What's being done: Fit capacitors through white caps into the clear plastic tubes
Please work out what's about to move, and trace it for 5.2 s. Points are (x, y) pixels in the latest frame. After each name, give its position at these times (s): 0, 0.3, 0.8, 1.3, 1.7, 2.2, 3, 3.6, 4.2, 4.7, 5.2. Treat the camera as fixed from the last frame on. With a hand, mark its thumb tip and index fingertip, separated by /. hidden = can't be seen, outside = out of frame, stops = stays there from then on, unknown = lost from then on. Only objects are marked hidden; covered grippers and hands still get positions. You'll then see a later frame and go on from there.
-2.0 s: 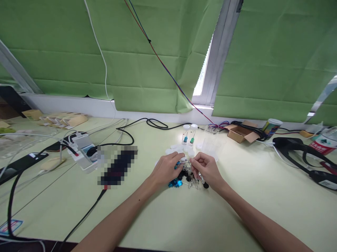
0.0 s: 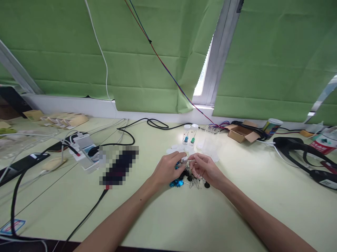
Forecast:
clear plastic tube with blue capacitor: (181, 162) (181, 163) (181, 163) (181, 164) (181, 164) (181, 163) (181, 164) (182, 167) (182, 168) (173, 156) (167, 150)
left hand: (183, 162)/(187, 158) (183, 163)/(187, 159) (181, 163)/(186, 160) (181, 163)/(186, 160) (180, 164)/(185, 160) (181, 163)/(186, 159) (182, 163)/(186, 160) (185, 165)/(189, 162) (186, 165)/(189, 164) (182, 154)/(180, 152) (176, 149)/(172, 149)
right hand: (196, 156)/(190, 161) (195, 157)/(189, 161) (194, 158)/(189, 162) (194, 158)/(189, 163) (194, 157)/(189, 165) (193, 157)/(189, 167) (193, 157)/(188, 168) (190, 163)/(190, 172) (188, 165)/(192, 173) (194, 156)/(195, 161) (194, 162)/(189, 161)

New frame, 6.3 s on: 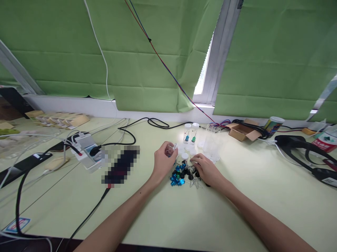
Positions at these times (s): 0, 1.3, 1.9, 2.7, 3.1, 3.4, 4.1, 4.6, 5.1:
right hand: (196, 163)/(190, 163) (200, 164)/(192, 161) (202, 165)/(192, 163) (196, 161)/(194, 164) (195, 163)/(194, 165) (195, 162)/(194, 166) (195, 162)/(194, 167) (195, 161)/(194, 167) (195, 158)/(195, 163)

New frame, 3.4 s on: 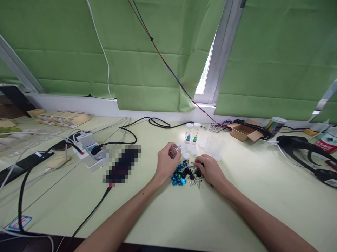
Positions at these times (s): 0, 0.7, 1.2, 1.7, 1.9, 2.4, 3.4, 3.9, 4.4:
clear plastic tube with blue capacitor: (174, 151) (175, 152) (175, 152) (176, 152) (176, 153) (178, 154) (183, 160) stops
thin metal pin: hidden hidden hidden (193, 158) (193, 156) (192, 151) (192, 156) stops
left hand: (181, 150)/(178, 151) (181, 151)/(179, 152) (181, 151)/(179, 152) (182, 151)/(179, 152) (182, 152)/(179, 153) (181, 153)/(181, 151) (186, 161)/(190, 157) stops
right hand: (196, 162)/(195, 166) (197, 162)/(195, 167) (196, 161)/(195, 166) (197, 158)/(196, 163) (198, 157)/(197, 162) (202, 157)/(198, 159) (200, 158)/(194, 158) (198, 159)/(192, 158) (197, 160)/(192, 160)

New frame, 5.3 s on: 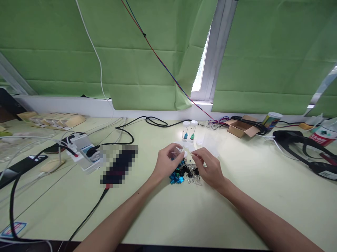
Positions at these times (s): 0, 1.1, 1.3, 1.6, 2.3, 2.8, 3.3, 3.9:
clear plastic tube with blue capacitor: (175, 153) (167, 154) (167, 155) (167, 155) (169, 157) (170, 158) (173, 157) (176, 158)
left hand: (185, 153)/(183, 151) (173, 139)/(169, 144) (174, 140)/(170, 144) (175, 141)/(171, 145) (178, 142)/(173, 146) (176, 141)/(175, 147) (172, 139)/(178, 144) (177, 144)/(183, 142)
right hand: (195, 156)/(192, 158) (190, 160)/(184, 157) (191, 161)/(184, 157) (190, 160)/(184, 158) (189, 161)/(183, 157) (187, 162)/(180, 158) (187, 160)/(183, 164) (186, 160)/(181, 161)

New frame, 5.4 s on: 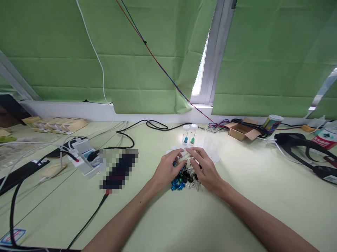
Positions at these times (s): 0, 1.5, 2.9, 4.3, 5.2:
clear plastic tube with blue capacitor: (180, 160) (182, 163) (185, 163) (184, 163) (184, 166)
white plastic cap: (186, 152) (192, 154) (192, 154) (193, 155) (200, 162)
left hand: (186, 160)/(186, 152) (188, 160)/(191, 153) (190, 164)/(190, 154) (189, 164)/(190, 154) (189, 167)/(191, 158)
right hand: (193, 160)/(185, 149) (194, 158)/(190, 149) (196, 157)/(189, 150) (192, 159)/(189, 151) (192, 161)/(195, 161)

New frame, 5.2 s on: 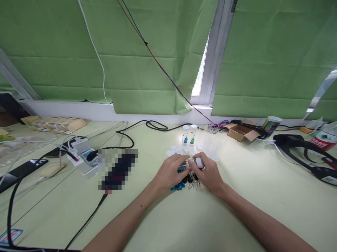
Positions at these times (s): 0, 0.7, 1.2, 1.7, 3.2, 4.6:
left hand: (188, 167)/(191, 159) (187, 169)/(188, 168) (186, 169)/(187, 169) (187, 169)/(187, 169) (186, 170)/(188, 169) (188, 169)/(189, 164)
right hand: (191, 161)/(194, 161) (192, 163)/(194, 163) (193, 161)/(198, 166) (194, 160)/(198, 166) (197, 158)/(201, 167) (195, 160)/(196, 161)

